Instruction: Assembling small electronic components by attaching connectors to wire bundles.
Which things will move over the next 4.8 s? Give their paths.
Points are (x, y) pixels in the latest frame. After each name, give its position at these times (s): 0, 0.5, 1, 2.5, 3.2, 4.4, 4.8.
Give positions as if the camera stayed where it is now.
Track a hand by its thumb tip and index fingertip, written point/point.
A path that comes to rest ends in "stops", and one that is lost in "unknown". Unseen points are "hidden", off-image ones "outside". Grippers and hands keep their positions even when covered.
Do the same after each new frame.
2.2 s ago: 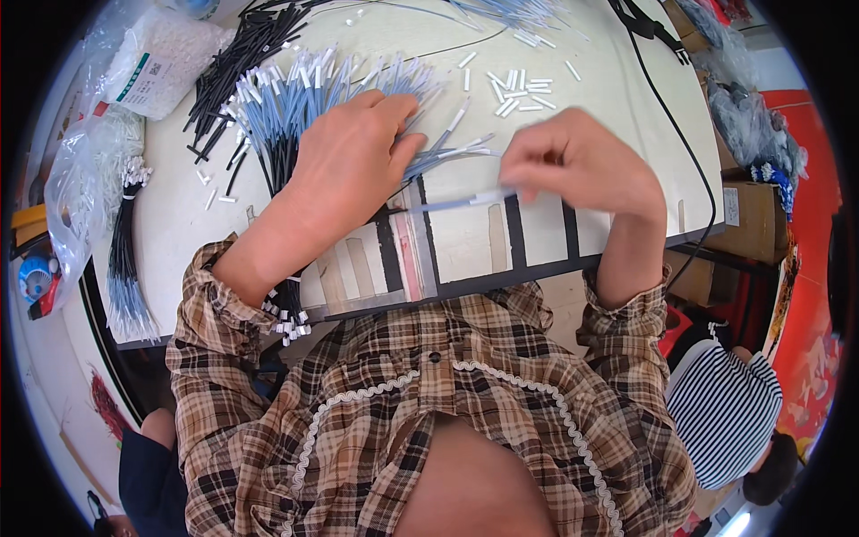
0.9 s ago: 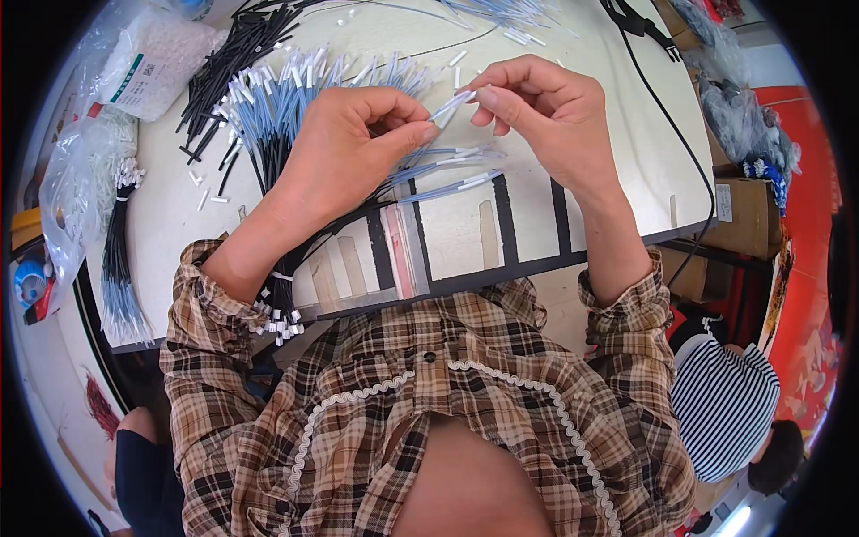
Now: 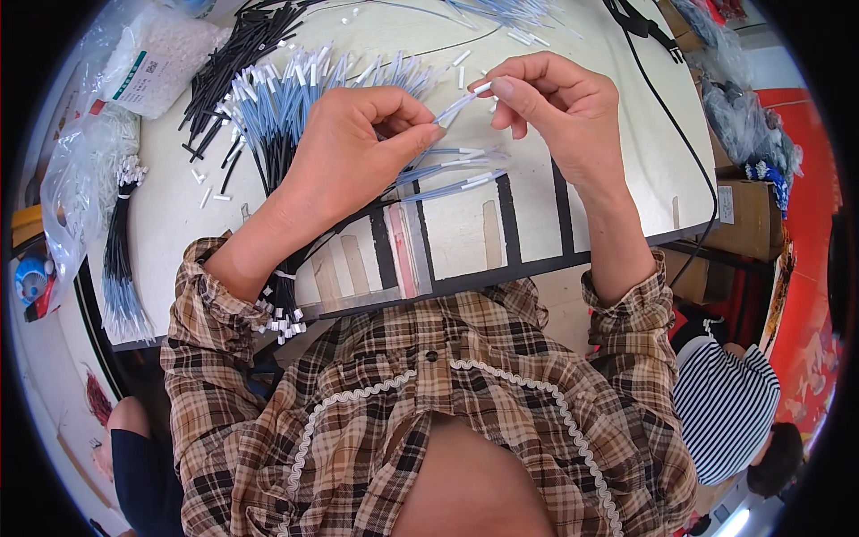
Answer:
small white connector sleeve: (482, 89) (485, 89) (484, 94) (467, 114) (450, 129) hidden hidden
left hand: (437, 133)/(428, 131) (437, 132)/(429, 133) (437, 135)/(428, 133) (439, 140)/(434, 138) (430, 157)/(422, 157) (404, 132)/(394, 121) (426, 141)/(415, 133)
right hand: (499, 82)/(490, 77) (503, 82)/(490, 77) (501, 87)/(488, 84) (481, 108)/(475, 110) (459, 125)/(455, 126) (516, 103)/(507, 96) (505, 101)/(499, 92)

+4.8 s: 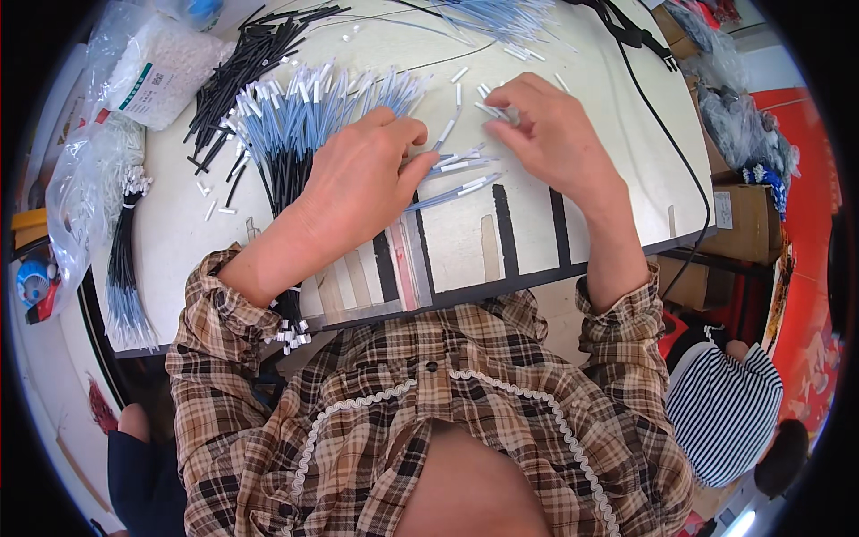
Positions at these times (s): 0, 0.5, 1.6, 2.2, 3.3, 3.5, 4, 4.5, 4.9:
bundle of black and blue wires: (293, 172) (291, 172) (286, 170) (287, 168) (286, 173) (287, 173) (286, 173) (287, 171) (274, 169)
small white connector sleeve: hidden (488, 105) (483, 95) (476, 103) (462, 115) (454, 121) (446, 137) hidden hidden
left hand: (423, 154)/(413, 145) (427, 144)/(411, 130) (430, 123)/(435, 109) (434, 135)/(431, 133) (430, 148)/(430, 141) (427, 147)/(429, 139) (433, 154)/(430, 148) (418, 147)/(415, 130) (400, 125)/(390, 103)
right hand: (502, 113)/(496, 104) (500, 110)/(496, 101) (498, 89)/(494, 87) (493, 101)/(488, 91) (475, 107)/(472, 107) (466, 114)/(464, 116) (465, 125)/(460, 127) (509, 136)/(508, 129) (494, 129)/(494, 122)

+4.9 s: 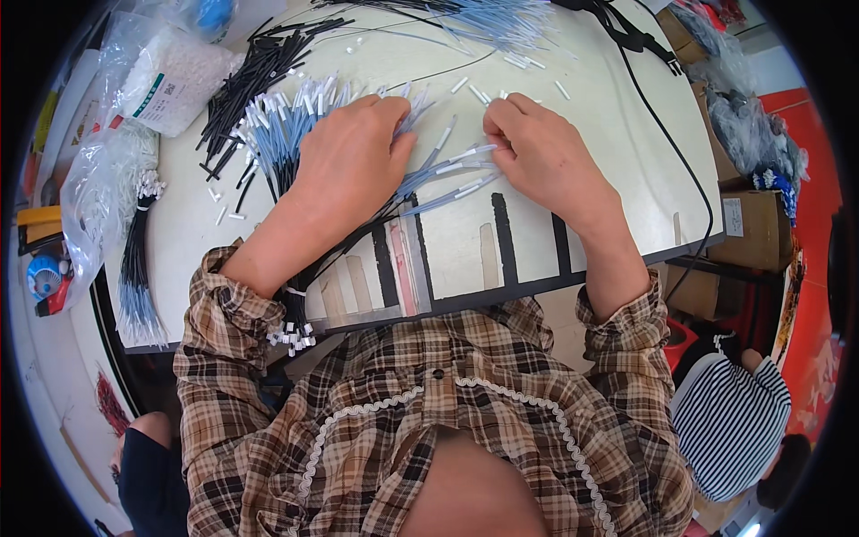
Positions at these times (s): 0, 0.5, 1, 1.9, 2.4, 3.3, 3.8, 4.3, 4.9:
small white connector sleeve: hidden (493, 111) (475, 101) (482, 99) (475, 111) (451, 139) (448, 147) hidden hidden
left hand: (409, 133)/(399, 112) (423, 125)/(424, 108) (438, 128)/(446, 128) (441, 125)/(445, 139) (445, 134)/(451, 151) (441, 153)/(436, 152) (435, 167)/(428, 160) (436, 151)/(431, 127) (443, 141)/(442, 122)
right hand: (501, 138)/(501, 131) (509, 118)/(510, 110) (491, 94)/(478, 82) (498, 93)/(480, 89) (490, 103)/(473, 101) (457, 139)/(452, 140) (452, 155)/(447, 147) (546, 123)/(545, 111) (528, 100)/(516, 91)

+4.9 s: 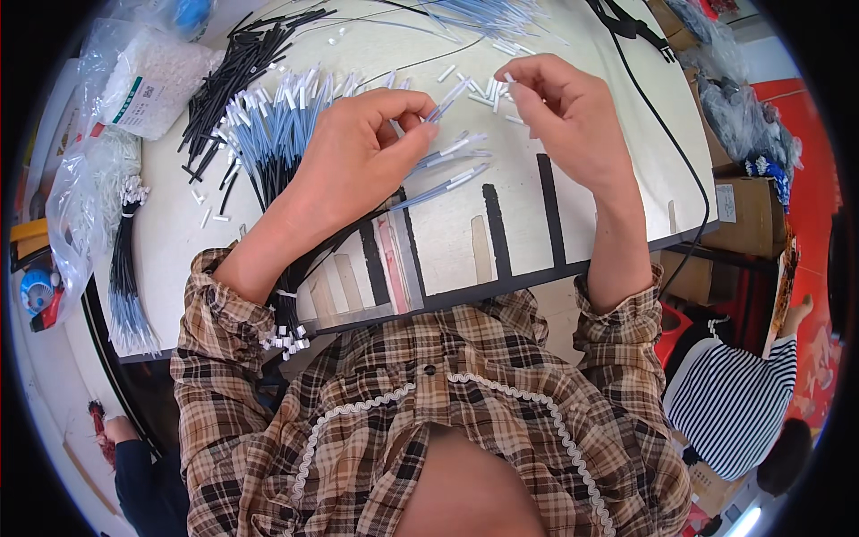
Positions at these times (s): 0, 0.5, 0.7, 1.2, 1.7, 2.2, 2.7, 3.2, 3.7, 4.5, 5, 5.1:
small white connector sleeve: (509, 78) (492, 73) (489, 75) (457, 105) (444, 123) (441, 136) hidden hidden hidden hidden hidden hidden
left hand: (429, 133)/(428, 114) (435, 125)/(441, 114) (435, 125)/(441, 114) (433, 135)/(435, 125) (436, 138)/(434, 133) (436, 148)/(431, 144) (386, 133)/(377, 120) (390, 127)/(383, 124) (403, 115)/(402, 102) (406, 113)/(413, 104) (415, 122)/(427, 119) (416, 122)/(427, 122)
right hand: (516, 90)/(504, 81) (512, 63)/(490, 60) (507, 67)/(486, 66) (469, 97)/(461, 102) (452, 117)/(454, 125) (450, 134)/(452, 137) (497, 216)/(488, 208) (516, 118)/(515, 112) (480, 88)/(474, 86) (471, 85)/(463, 85) (465, 84)/(455, 81) (467, 83)/(457, 80)

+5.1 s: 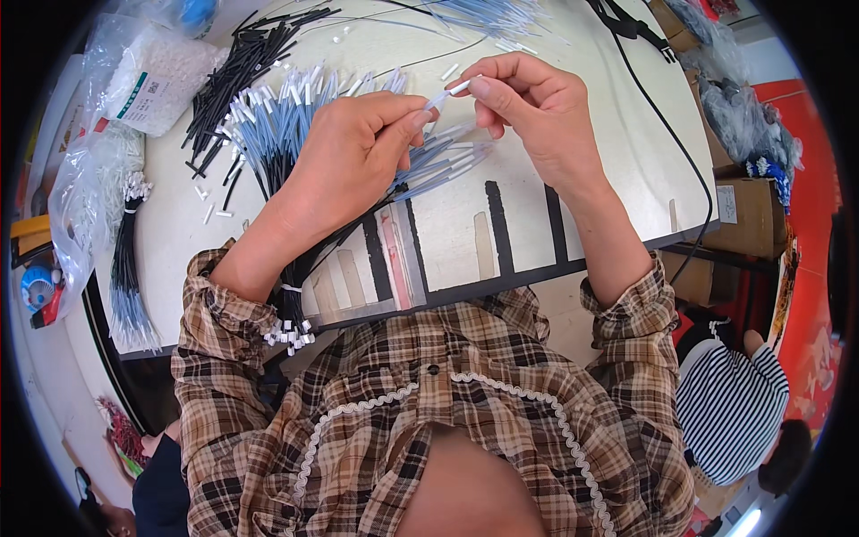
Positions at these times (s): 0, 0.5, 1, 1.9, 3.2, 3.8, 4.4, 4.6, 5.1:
small white connector sleeve: (459, 87) (446, 105) (445, 107) (452, 126) hidden hidden hidden hidden hidden
small white connector sleeve: hidden hidden hidden hidden hidden (509, 80) (481, 90) (474, 84) (472, 78)
left hand: (423, 118)/(433, 119) (433, 125)/(438, 130) (416, 136)/(417, 138) (435, 144)/(435, 138) (407, 136)/(402, 110) (407, 127)/(396, 119) (398, 118)/(386, 113) (413, 125)/(403, 121) (426, 122)/(432, 116)
right hand: (475, 81)/(464, 78) (462, 96)/(454, 96) (457, 98)/(451, 104) (459, 129)/(455, 131) (525, 102)/(525, 99) (514, 82)/(520, 82) (496, 83)/(494, 86) (490, 77)/(485, 80) (490, 71)/(482, 75)

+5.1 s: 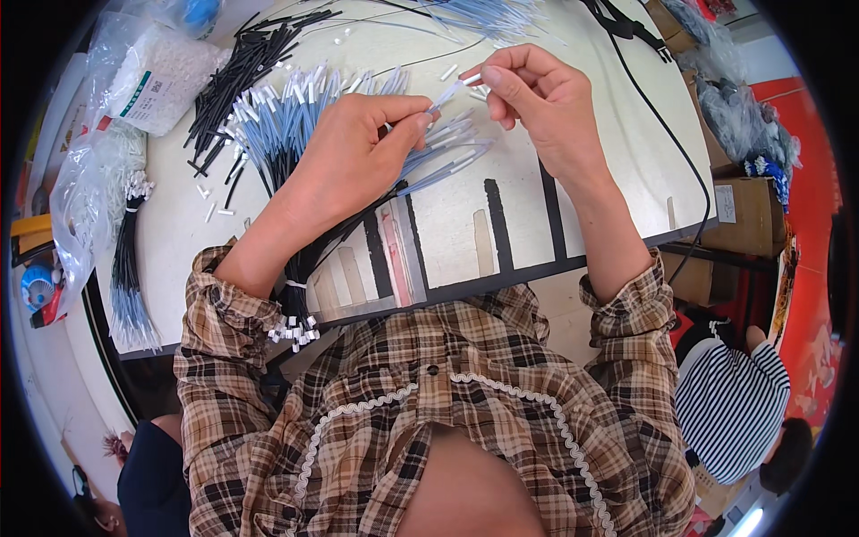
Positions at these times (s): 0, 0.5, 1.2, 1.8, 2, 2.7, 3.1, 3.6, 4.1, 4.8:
small white connector sleeve: (471, 79) (475, 89) (455, 103) (451, 107) (444, 116) hidden hidden hidden hidden hidden
small white connector sleeve: hidden hidden hidden hidden hidden hidden hidden hidden (494, 83) (473, 71)
left hand: (425, 122)/(432, 116) (428, 125)/(430, 134) (432, 129)/(434, 136) (423, 142)/(424, 146) (424, 143)/(425, 148) (432, 160)/(425, 160) (403, 125)/(396, 123) (395, 118)/(385, 118) (394, 108)/(384, 105) (437, 105)/(443, 116)
right hand: (488, 72)/(480, 76) (490, 74)/(481, 76) (460, 96)/(457, 87) (458, 101)/(445, 105) (450, 110)/(445, 120) (513, 87)/(506, 94) (500, 102)/(508, 100) (507, 103)/(509, 98) (499, 90)/(503, 86) (492, 65)/(484, 65)

